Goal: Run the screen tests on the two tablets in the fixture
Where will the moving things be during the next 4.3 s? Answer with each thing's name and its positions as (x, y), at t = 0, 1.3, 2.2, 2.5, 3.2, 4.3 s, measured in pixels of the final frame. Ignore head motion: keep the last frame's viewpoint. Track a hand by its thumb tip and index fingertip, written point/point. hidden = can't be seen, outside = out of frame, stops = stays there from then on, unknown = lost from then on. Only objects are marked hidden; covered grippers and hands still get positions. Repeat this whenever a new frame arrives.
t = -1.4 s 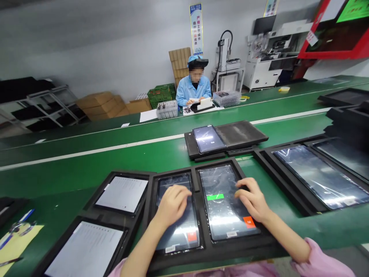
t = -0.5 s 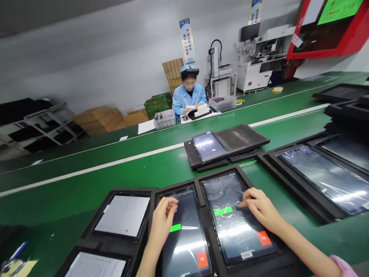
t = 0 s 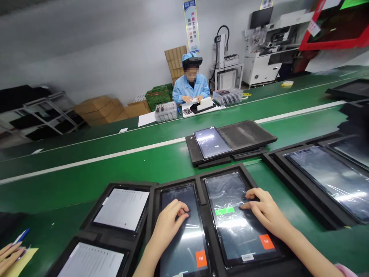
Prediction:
left hand: (186, 214)/(186, 215) (190, 196)/(188, 195) (181, 194)/(185, 195) (178, 188)/(181, 188) (185, 187)/(174, 186) (195, 200)/(190, 186)
right hand: (251, 203)/(241, 209) (239, 179)/(231, 176) (238, 174)/(232, 180) (236, 170)/(231, 174) (224, 177)/(229, 168) (258, 195)/(247, 189)

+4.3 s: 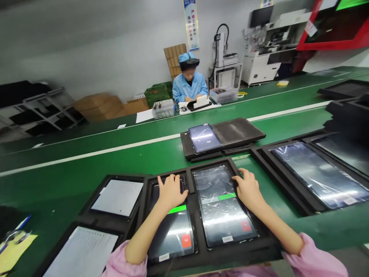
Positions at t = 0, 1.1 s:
left hand: (185, 191)/(181, 178) (171, 191)/(171, 182)

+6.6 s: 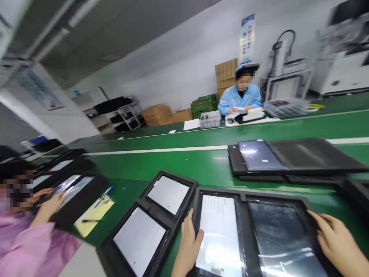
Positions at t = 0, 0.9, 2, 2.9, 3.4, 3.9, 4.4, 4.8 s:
black foam tray with two tablets: (248, 240) (256, 253) (257, 242) stops
left hand: (203, 230)/(195, 211) (202, 223)/(203, 206) (208, 197)/(211, 195) (202, 223)/(197, 210) (199, 221)/(195, 208) (203, 225)/(196, 209) (199, 222)/(203, 211) (229, 213)/(237, 202)
right hand: (325, 232)/(313, 217) (333, 242)/(312, 222) (283, 254)/(268, 229) (312, 275)/(293, 249) outside/(290, 257) (327, 256)/(310, 234) (307, 255)/(293, 234) (302, 236)/(289, 225)

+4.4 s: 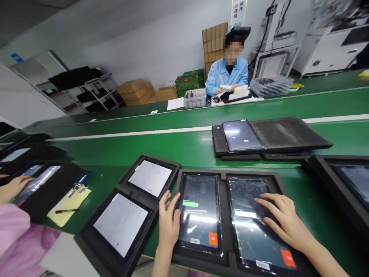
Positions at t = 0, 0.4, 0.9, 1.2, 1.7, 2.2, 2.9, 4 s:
left hand: (176, 208)/(180, 196) (205, 194)/(212, 183) (210, 189)/(210, 186) (211, 191)/(209, 190) (203, 179)/(204, 181) (214, 175)/(216, 176) (205, 170)/(210, 167) (215, 174)/(216, 176)
right hand: (265, 216)/(256, 202) (262, 203)/(253, 195) (260, 187)/(252, 183) (264, 186)/(256, 192) (266, 183)/(255, 185) (270, 176)/(261, 179) unknown

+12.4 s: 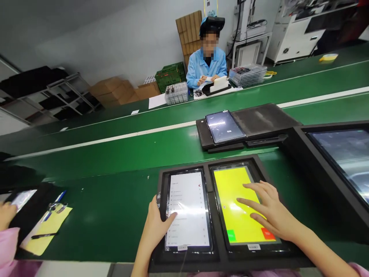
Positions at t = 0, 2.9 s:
black foam tray with two tablets: (214, 209) (217, 217)
left hand: (170, 210)/(157, 194) (162, 218)/(152, 206)
right hand: (252, 213)/(238, 200) (283, 236)/(284, 231)

